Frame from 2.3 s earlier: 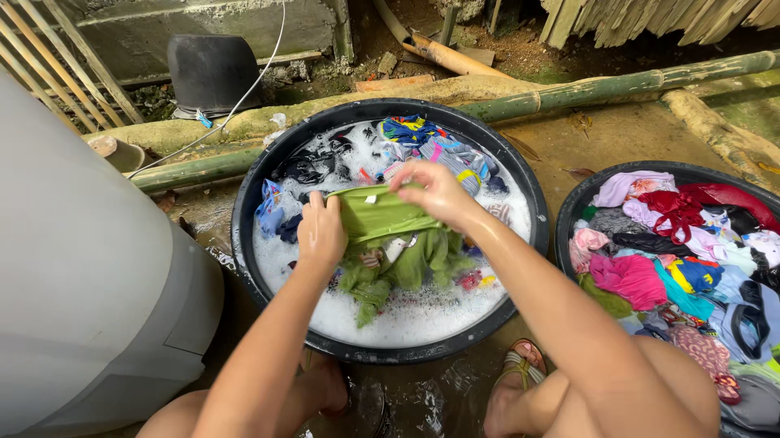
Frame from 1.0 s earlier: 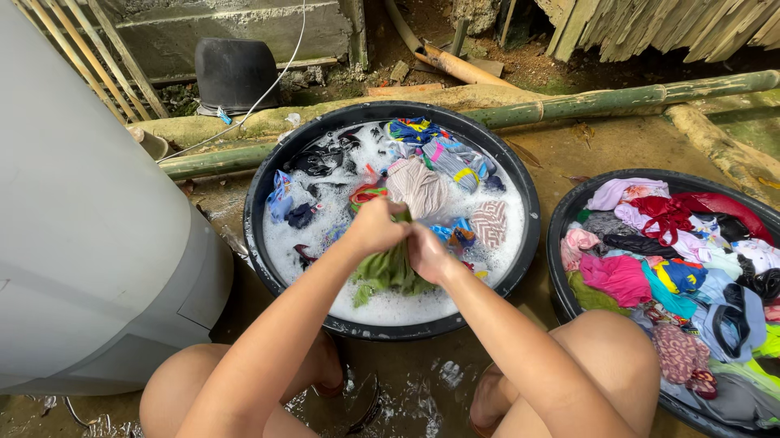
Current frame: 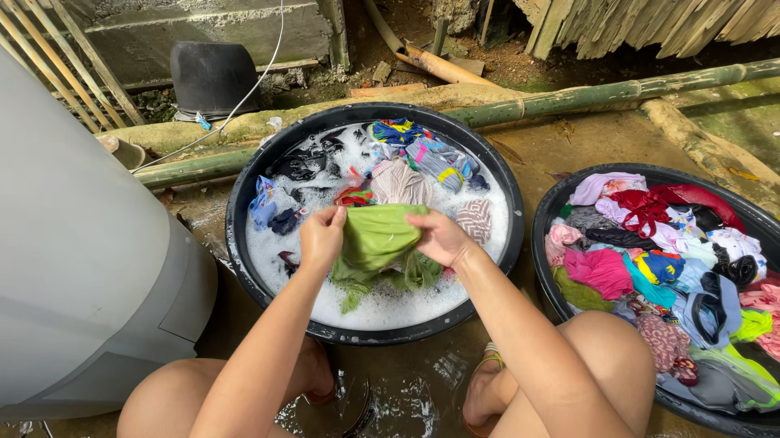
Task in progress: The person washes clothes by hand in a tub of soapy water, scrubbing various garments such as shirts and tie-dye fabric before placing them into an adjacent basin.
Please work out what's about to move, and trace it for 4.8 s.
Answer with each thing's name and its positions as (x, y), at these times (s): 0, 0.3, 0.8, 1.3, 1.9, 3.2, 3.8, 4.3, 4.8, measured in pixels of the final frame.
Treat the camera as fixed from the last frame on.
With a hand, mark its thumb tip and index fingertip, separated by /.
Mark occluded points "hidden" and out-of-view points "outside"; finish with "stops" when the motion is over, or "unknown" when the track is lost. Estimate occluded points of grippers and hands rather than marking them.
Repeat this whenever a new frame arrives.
green printed shirt: (380, 243) (389, 256) (388, 258) (346, 247) (390, 248) (385, 210) (374, 119) (381, 246) (376, 251)
left hand: (340, 206)/(338, 207) (354, 206)/(350, 210) (343, 211)/(344, 224) (296, 203)/(287, 198) (341, 250)/(349, 227) (385, 209)/(376, 207) (367, 11)/(352, 34) (355, 262)/(356, 232) (361, 279)/(372, 264)
right hand: (407, 218)/(388, 219) (398, 233)/(385, 240) (404, 215)/(390, 220) (392, 259)/(405, 258) (455, 233)/(445, 216) (400, 134)/(388, 115) (435, 26)/(427, 24) (417, 259)/(422, 226) (408, 290)/(408, 284)

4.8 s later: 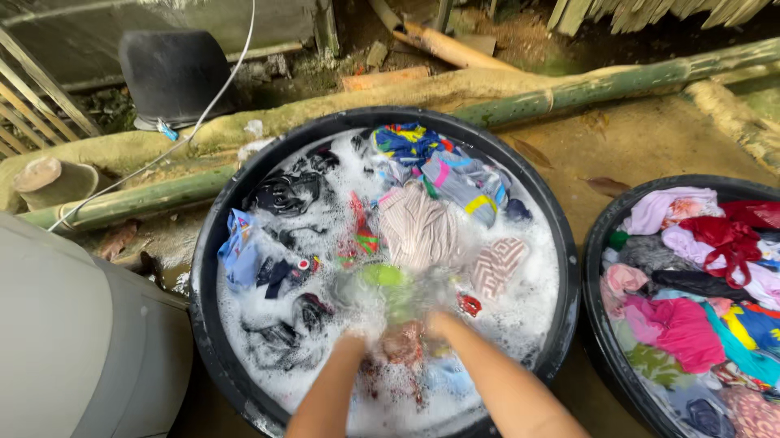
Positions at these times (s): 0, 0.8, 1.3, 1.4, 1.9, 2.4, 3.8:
green printed shirt: (384, 280) (378, 261) (347, 242) (358, 232) (428, 245) (413, 280) (748, 212)
left hand: (369, 320)/(380, 298) (384, 105)/(359, 140) (324, 270)/(295, 205) (383, 274)/(354, 205) (380, 226)/(367, 212) (369, 239)/(376, 226) (612, 216)/(586, 180)
right hand: (423, 324)/(422, 315) (374, 253)/(429, 199) (358, 153)/(353, 146) (363, 139)/(355, 134) (487, 271)/(440, 248) (442, 232)/(425, 219) (769, 171)/(769, 180)

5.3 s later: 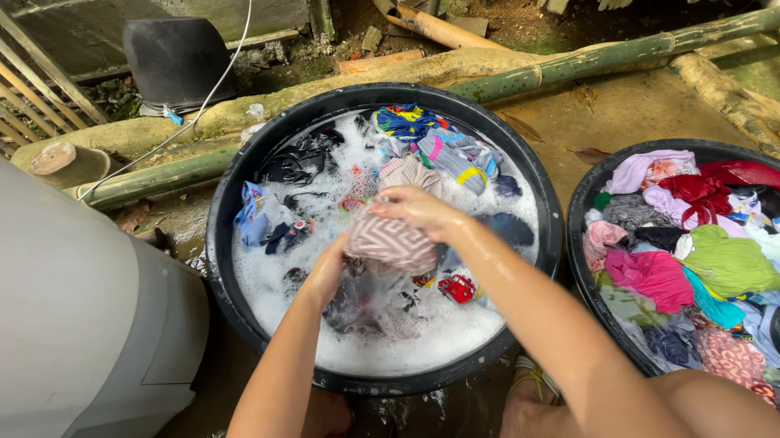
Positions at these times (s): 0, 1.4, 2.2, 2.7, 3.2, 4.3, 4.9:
brown geometric-patterned garment: (390, 241) (406, 225) (389, 253) (409, 267) (384, 252) (362, 235) (398, 283)
left hand: (347, 227)/(363, 234) (405, 251)/(400, 244) (334, 275)/(338, 251) (384, 300)/(395, 276) (335, 254)/(351, 228) (271, 184)/(289, 196) (390, 289)/(386, 283)
right hand: (375, 208)/(376, 208) (404, 169)/(408, 171) (453, 252)/(455, 211) (413, 294)/(413, 269) (432, 224)/(423, 215) (446, 191)/(442, 179) (413, 297)/(410, 285)

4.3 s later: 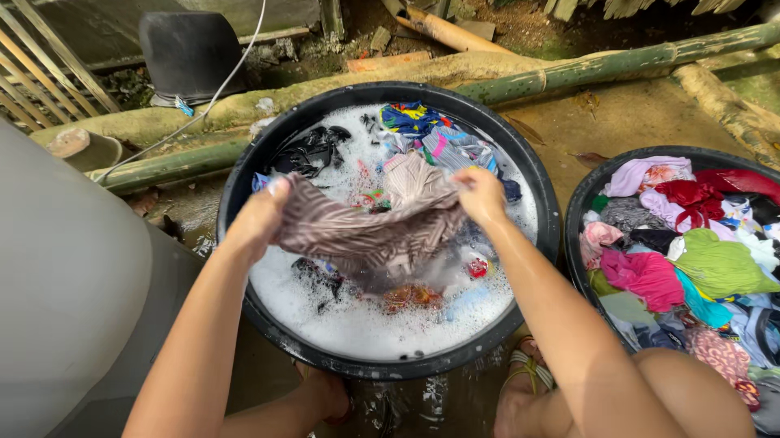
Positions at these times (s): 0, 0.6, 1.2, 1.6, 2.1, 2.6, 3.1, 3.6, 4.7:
brown geometric-patterned garment: (372, 231) (402, 282) (328, 175) (335, 153) (395, 202) (408, 203) (472, 225) (634, 258) (634, 258)
beige ribbed garment: (414, 181) (414, 181) (414, 181) (414, 181) (414, 181) (414, 181) (414, 181) (414, 181) (430, 232)
left hand: (287, 177)/(302, 191) (393, 287)/(389, 282) (292, 56)/(300, 95) (353, 195)/(333, 170) (374, 207)/(369, 192) (397, 188)/(395, 188) (470, 223)/(463, 226) (557, 213)/(540, 188) (421, 251)/(409, 243)
right hand: (454, 192)/(450, 181) (416, 296)/(413, 284) (374, 228)/(374, 216) (360, 144)/(337, 111) (443, 168)/(412, 161) (391, 169)/(381, 182) (459, 198)/(454, 204) (656, 165)/(715, 156) (429, 270)/(434, 261)

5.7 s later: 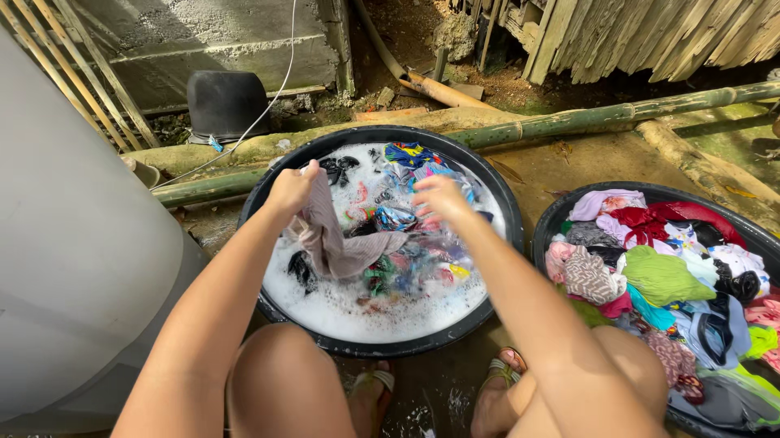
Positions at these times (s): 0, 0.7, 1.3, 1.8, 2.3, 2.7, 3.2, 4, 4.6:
beige ribbed garment: (335, 237) (395, 243) (402, 259) (356, 182) (388, 219) (394, 234) (399, 258) (389, 212) (393, 289)
left hand: (317, 163)/(310, 191) (373, 251)/(357, 251) (397, 285)/(395, 283) (333, 138)/(335, 134) (380, 211)/(386, 219) (358, 246)/(360, 228) (398, 313)/(388, 313) (311, 175)/(317, 188) (377, 297)/(361, 284)
right hand: (417, 202)/(417, 193) (429, 223)/(431, 202) (407, 291)/(406, 263) (388, 217)/(404, 208) (389, 201)/(393, 205) (435, 236)/(435, 218) (412, 302)/(401, 298) (463, 152)/(469, 162) (385, 296)/(398, 273)

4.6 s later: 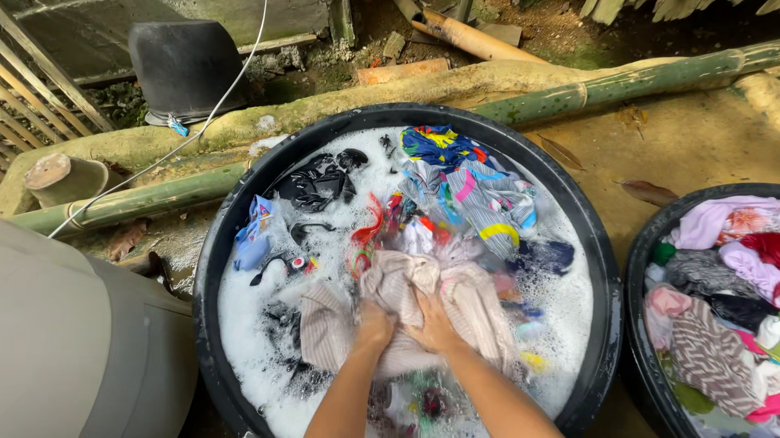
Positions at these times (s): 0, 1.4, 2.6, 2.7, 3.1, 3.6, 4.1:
beige ribbed garment: (412, 310) (395, 224) (460, 299) (471, 279) outside (767, 372) (767, 372)
lavender garment with red trim: (418, 235) (418, 235) (418, 235) (418, 235) (418, 235) (418, 235) (427, 268)
left hand: (392, 315)/(371, 297) (352, 208)/(348, 190) (478, 327)/(475, 310) (469, 292)/(461, 281) (635, 277)/(613, 253) (485, 254)/(476, 225) (396, 282)/(393, 276)
right hand: (403, 323)/(418, 289) (461, 222)/(444, 197) (432, 277)/(428, 280) (465, 245)/(461, 250) (772, 226)/outside (529, 231)/(550, 194) (408, 289)/(415, 272)

